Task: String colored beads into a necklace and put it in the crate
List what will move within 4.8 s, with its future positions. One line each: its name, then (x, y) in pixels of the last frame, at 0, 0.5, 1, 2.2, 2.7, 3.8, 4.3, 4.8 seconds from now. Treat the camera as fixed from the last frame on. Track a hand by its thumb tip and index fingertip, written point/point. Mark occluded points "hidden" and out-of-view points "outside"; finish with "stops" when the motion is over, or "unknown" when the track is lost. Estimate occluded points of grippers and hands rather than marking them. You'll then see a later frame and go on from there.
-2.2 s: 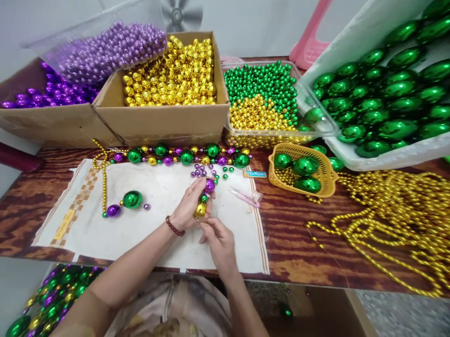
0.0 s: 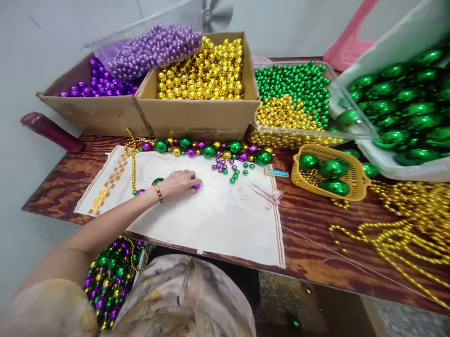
small gold bead: hidden hidden hidden hidden hidden (256, 172) (264, 218) (269, 231)
left hand: (196, 189)/(198, 183) (197, 190)/(202, 182) (199, 159)/(200, 153) (272, 125)/(271, 128) (279, 112)/(282, 113) (256, 168)/(263, 173) (269, 178)/(268, 189) (333, 165)/(335, 160)

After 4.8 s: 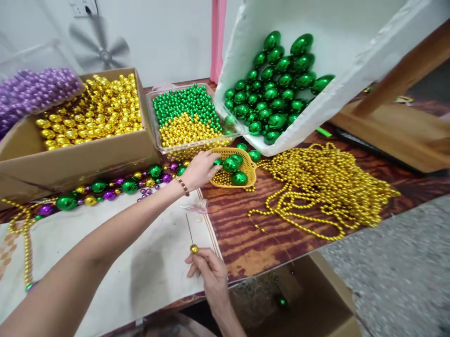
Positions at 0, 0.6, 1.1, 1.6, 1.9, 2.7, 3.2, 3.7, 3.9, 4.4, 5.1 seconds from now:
long beading needle: (189, 229) (195, 229) (199, 229) (195, 223) (185, 229) (181, 227) (177, 233) (172, 227) (168, 226) (168, 227) (164, 233)
small gold bead: (194, 249) (201, 246) (199, 244) (193, 245) (189, 251) (183, 242) (179, 243) (176, 239) (171, 240) (171, 241) (166, 246)
large green bead: (231, 165) (230, 161) (181, 202) (175, 207) (164, 194) (169, 206) (164, 214) (156, 207) (153, 203) (152, 205) (148, 209)
left hand: (218, 166)/(220, 161) (230, 173)/(229, 156) (166, 198)/(178, 189) (175, 219)/(172, 197) (158, 199)/(158, 184) (159, 210)/(162, 191) (151, 227)/(153, 199) (144, 215)/(147, 194) (142, 208)/(146, 191) (140, 212)/(143, 191) (132, 221)/(137, 194)
right hand: (195, 252)/(189, 259) (197, 257)/(203, 252) (197, 252)/(195, 255) (194, 253)/(189, 255) (191, 259)/(186, 262) (184, 250)/(179, 252) (182, 249)/(176, 253) (179, 248)/(173, 250) (175, 248)/(169, 252) (175, 248)/(168, 251) (170, 253)/(162, 257)

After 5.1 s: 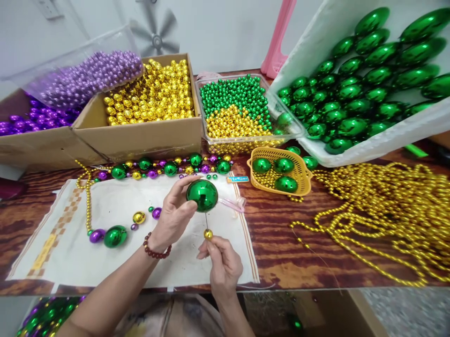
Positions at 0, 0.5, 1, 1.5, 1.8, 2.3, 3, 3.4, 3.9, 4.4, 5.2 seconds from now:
long beading needle: (207, 221) (199, 211) (202, 216) (204, 215) (204, 214) (201, 216) (202, 221) (200, 223) (192, 218) (215, 215) (247, 220)
small gold bead: (208, 234) (201, 222) (205, 230) (205, 228) (206, 226) (204, 238) (203, 230) (200, 233) (198, 236) (217, 233) (243, 241)
large green bead: (202, 196) (197, 189) (198, 192) (197, 191) (197, 192) (191, 181) (198, 199) (196, 199) (181, 188) (172, 181) (170, 187)
left hand: (197, 203)/(199, 179) (197, 194)/(196, 175) (197, 198)/(197, 178) (195, 194)/(197, 176) (196, 198)/(195, 177) (182, 178)/(191, 167) (193, 209)/(199, 181) (197, 211)/(196, 183) (182, 191)/(179, 171) (170, 185)/(178, 177) (267, 173)/(272, 163)
right hand: (211, 241)/(204, 243) (204, 234)/(198, 231) (207, 238)/(201, 241) (209, 238)/(202, 240) (208, 234)/(202, 237) (208, 247)/(201, 248) (205, 238)/(199, 241) (204, 241)/(197, 244) (202, 242)/(196, 245) (220, 241)/(214, 244) (245, 250)/(236, 254)

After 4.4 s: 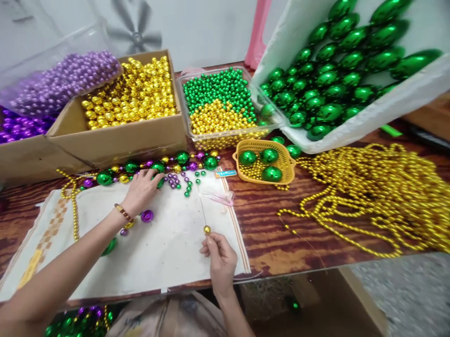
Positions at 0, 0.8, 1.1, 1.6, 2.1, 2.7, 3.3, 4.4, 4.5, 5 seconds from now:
long beading needle: (203, 212) (234, 214) (235, 216) (217, 212) (191, 219) (183, 217) (182, 216) (181, 224) stops
small gold bead: (207, 229) (230, 235) (232, 236) (216, 236) (198, 244) (189, 241) (187, 241) (184, 236) (183, 233) (181, 227)
large green bead: (247, 157) (251, 157) (249, 162) (198, 198) (167, 185) (160, 183) (161, 183) (160, 203) (159, 202) (164, 207)
left hand: (158, 187)/(166, 177) (252, 165)/(256, 155) (252, 171)/(254, 154) (198, 208)/(198, 187) (163, 186)/(165, 173) (151, 180)/(157, 171) (151, 178)/(158, 171) (155, 208)/(157, 188) (153, 206)/(156, 187) (160, 212)/(160, 191)
right hand: (209, 237)/(204, 240) (233, 242)/(225, 247) (233, 242)/(225, 247) (217, 243)/(212, 246) (201, 252)/(195, 255) (192, 249)/(187, 253) (191, 248)/(185, 253) (187, 243)/(180, 247) (186, 240)/(180, 244) (184, 233)/(178, 239)

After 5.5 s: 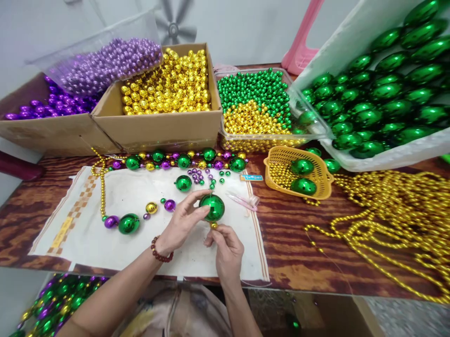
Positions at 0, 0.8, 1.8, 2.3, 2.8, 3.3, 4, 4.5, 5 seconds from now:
long beading needle: (212, 194) (245, 197) (235, 197) (236, 196) (237, 197) (207, 207) (210, 210) (225, 213) (241, 216)
small gold bead: (214, 226) (235, 232) (231, 233) (231, 232) (230, 234) (219, 249) (225, 251) (221, 240) (204, 246)
large green bead: (212, 208) (242, 218) (237, 218) (236, 216) (234, 217) (213, 229) (217, 231) (213, 221) (217, 238)
small light purple bead: hidden hidden hidden hidden hidden (202, 194) (203, 196) (210, 206) hidden
left hand: (208, 206)/(212, 192) (233, 200)/(237, 193) (203, 176)/(203, 179) (211, 175)/(210, 178) (228, 202)/(227, 202) (203, 192)/(205, 191) (203, 192)/(209, 191) (211, 198)/(213, 200) (236, 220)/(236, 226)
right hand: (214, 230)/(212, 233) (235, 238)/(229, 241) (231, 240)/(227, 244) (231, 239)/(226, 242) (229, 242)/(227, 245) (223, 256)/(219, 262) (229, 259)/(226, 265) (222, 247)/(220, 253) (238, 220)/(238, 216)

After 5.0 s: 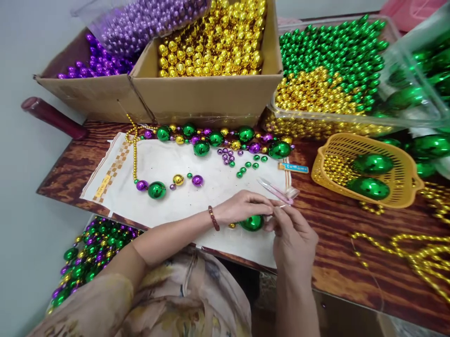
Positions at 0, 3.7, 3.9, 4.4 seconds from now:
long beading needle: (280, 206) (250, 199) (253, 197) (235, 201)
small gold bead: (233, 226) (195, 187) (195, 187) hidden
large green bead: (252, 222) (200, 197) stops
medium gold bead: hidden (242, 82) (238, 144) (232, 160)
left hand: (274, 208)/(272, 215) (244, 89)/(248, 67) (241, 153)/(245, 136) (232, 162)/(234, 152)
right hand: (276, 209)/(274, 205) (253, 227)/(239, 221) (252, 224)/(242, 220) (241, 231)/(231, 225)

